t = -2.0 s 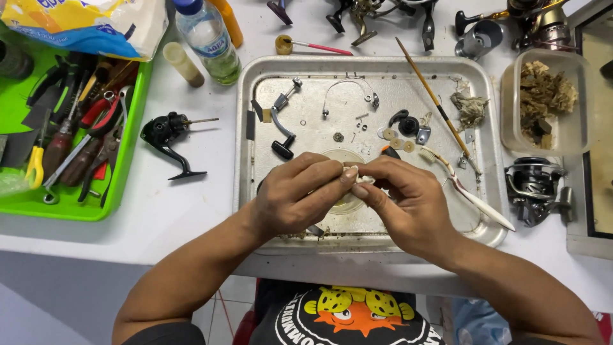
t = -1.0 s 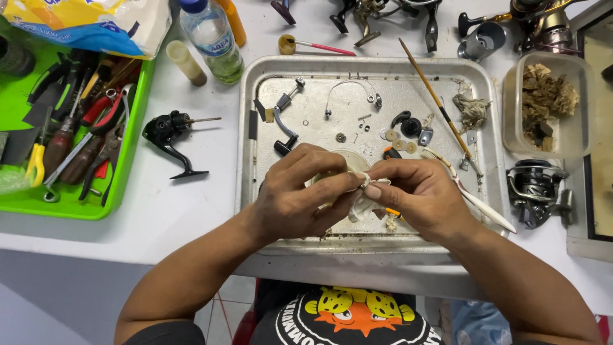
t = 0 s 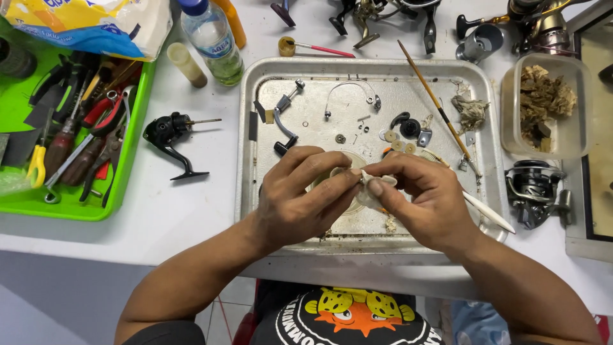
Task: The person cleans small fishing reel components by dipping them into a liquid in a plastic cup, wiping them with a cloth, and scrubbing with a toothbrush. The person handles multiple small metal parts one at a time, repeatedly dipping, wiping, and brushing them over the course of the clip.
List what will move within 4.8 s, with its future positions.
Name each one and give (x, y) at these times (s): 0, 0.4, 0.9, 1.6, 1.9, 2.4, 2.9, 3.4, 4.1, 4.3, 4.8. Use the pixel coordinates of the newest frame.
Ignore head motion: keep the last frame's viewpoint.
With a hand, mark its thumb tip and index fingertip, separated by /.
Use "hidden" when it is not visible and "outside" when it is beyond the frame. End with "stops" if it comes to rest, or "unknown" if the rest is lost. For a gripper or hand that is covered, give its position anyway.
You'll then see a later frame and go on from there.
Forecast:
crumpled white cloth: (372, 189) (375, 196) (373, 201) (382, 191) (385, 180) (368, 167) hidden hidden (405, 194) (408, 191) (416, 186)
small metal bearing: hidden (367, 181) (364, 186) (364, 199) (362, 194) (363, 188) (364, 189) (359, 188) (357, 194) (354, 196) (355, 190)
left hand: (357, 176)/(361, 179) (363, 185)/(364, 182) (361, 191)/(364, 180) (362, 205)/(367, 195) (360, 201)/(361, 189) (360, 193)/(367, 182) (363, 195)/(365, 184) (358, 195)/(362, 185) (356, 201)/(363, 191) (354, 203)/(358, 192) (356, 197)/(360, 187)
right hand: (369, 184)/(361, 176) (371, 179)/(365, 183) (370, 186)/(373, 191) (379, 192)/(383, 163) (398, 171)/(405, 158) (367, 181)/(368, 161) (384, 183)/(370, 165) (375, 187)/(374, 174) (367, 193)/(372, 172) (374, 186)/(374, 174) (379, 183)/(384, 172)

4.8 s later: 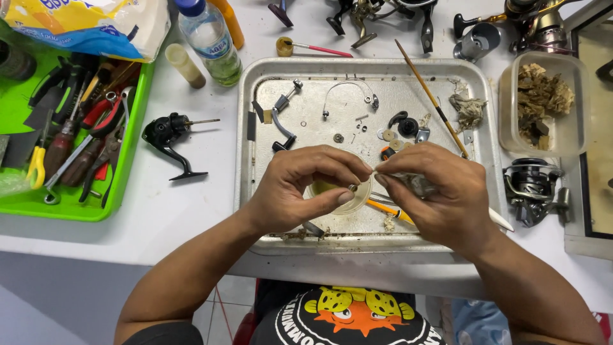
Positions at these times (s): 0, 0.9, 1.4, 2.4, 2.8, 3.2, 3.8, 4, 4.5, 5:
crumpled white cloth: (414, 183) (401, 199) (394, 184) (400, 183) (401, 188) (404, 190) (399, 177) (419, 168) (420, 170) (410, 186)
small metal bearing: (352, 188) (364, 188) (365, 187) (360, 179) (363, 187) (366, 181) (362, 182) (358, 182) (359, 191) (368, 180)
left hand: (354, 195)/(357, 184) (362, 196)/(362, 184) (358, 186)/(363, 188) (360, 187)/(362, 169) (363, 190)/(363, 184) (361, 195)/(359, 174) (355, 186)/(361, 182) (354, 190)/(362, 179) (358, 201)/(363, 188) (363, 190)/(368, 180)
right hand: (376, 180)/(381, 170) (367, 192)/(372, 183) (369, 193)/(364, 185) (367, 183)/(370, 179) (370, 187)/(370, 183) (371, 183)/(373, 181) (381, 182)/(378, 175) (399, 175)/(403, 168) (417, 168)/(391, 167) (371, 180)/(380, 170)

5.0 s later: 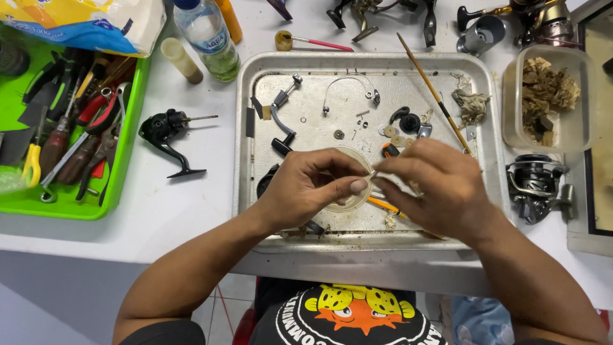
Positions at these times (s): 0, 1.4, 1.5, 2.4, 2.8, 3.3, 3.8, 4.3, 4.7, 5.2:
crumpled white cloth: (412, 184) hidden hidden (424, 188) stops
small metal bearing: (369, 177) (372, 125) stops
metal tweezers: (379, 195) (379, 195) (379, 195) (396, 168) (347, 189) (344, 190) (341, 191) (338, 192) (339, 181) (348, 174)
left hand: (363, 188)/(369, 177) (324, 160)/(327, 152) (324, 160)/(327, 151) (330, 162)/(328, 150) (330, 161)/(329, 149) (328, 161)/(329, 149) (328, 163)/(328, 148) (329, 163)/(328, 149) (329, 162)/(329, 143) (339, 178)/(339, 174)
right hand: (372, 178)/(381, 168) (414, 193)/(416, 176) (412, 195)/(413, 174) (413, 194)/(420, 175) (371, 203)/(364, 191) (363, 198)/(358, 192) (356, 193)/(362, 190) (361, 200)/(360, 197) (358, 193)/(359, 185) (374, 184)/(370, 185)

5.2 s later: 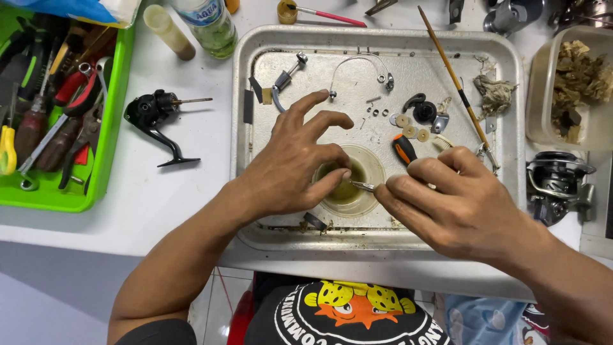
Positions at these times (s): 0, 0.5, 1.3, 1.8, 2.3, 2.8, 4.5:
metal tweezers: (364, 186) (363, 189) (369, 184) (385, 175) (414, 165) (398, 185) (404, 188)
left hand: (347, 175)/(347, 170) (345, 183)/(341, 168) (350, 186)/(349, 175) (348, 180)/(347, 173) (345, 176)/(337, 166) (360, 186)/(340, 177) (360, 171)/(346, 165)
right hand: (388, 186)/(383, 187) (379, 191)/(385, 190) (378, 188)/(388, 183) (400, 180)/(409, 169) (423, 178)/(431, 166) (397, 184)/(405, 167) unknown

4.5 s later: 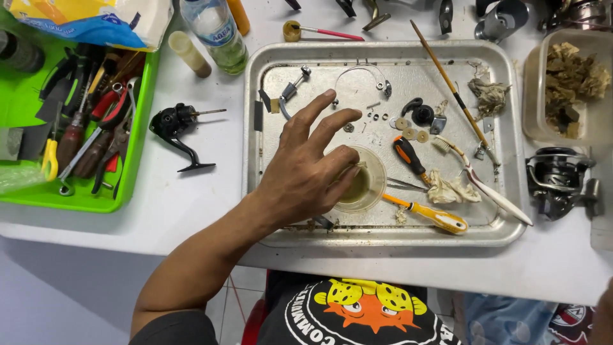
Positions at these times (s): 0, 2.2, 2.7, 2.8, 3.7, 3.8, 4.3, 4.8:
white and red toothbrush: (476, 179) (476, 179) (476, 179) (476, 179) (476, 179) (476, 179) (462, 172) (469, 182)
left hand: (360, 169)/(347, 163) (354, 169)/(340, 161) (345, 168)/(340, 155) (352, 179)/(346, 166) (350, 180)/(337, 175) (349, 178)/(335, 173) stops

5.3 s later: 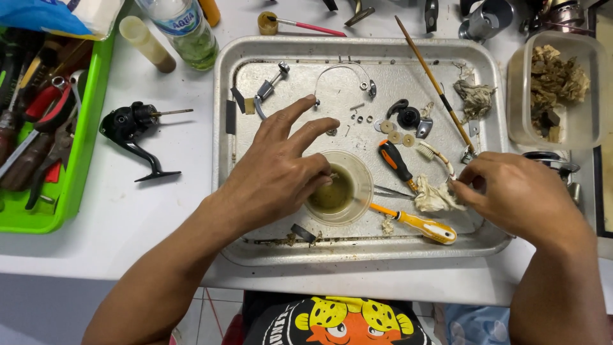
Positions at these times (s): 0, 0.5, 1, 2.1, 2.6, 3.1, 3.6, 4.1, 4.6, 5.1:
tiny metal reel part: (333, 176) (332, 176) (327, 179) (333, 191) (327, 182) stops
white and red toothbrush: (454, 179) (459, 179) (377, 185) (386, 174) (378, 166) (379, 160) (375, 161) (377, 164) (381, 160) (379, 159)
left hand: (333, 184)/(314, 179) (330, 184)/(315, 178) (332, 184)/(310, 178) (331, 192)/(333, 185) (324, 184)/(327, 177) (324, 184)/(329, 177) (324, 187)/(328, 178) (327, 184)/(331, 181) (326, 186)/(331, 180) (327, 181)/(328, 176)
right hand: (453, 188)/(467, 189) (457, 188)/(467, 184) (395, 194)/(384, 184) (404, 164)/(391, 163) (398, 156)/(380, 156) (392, 154)/(380, 152) (387, 156)/(374, 152) (388, 162)/(376, 157) (391, 161)/(380, 155) (391, 159)/(377, 154)

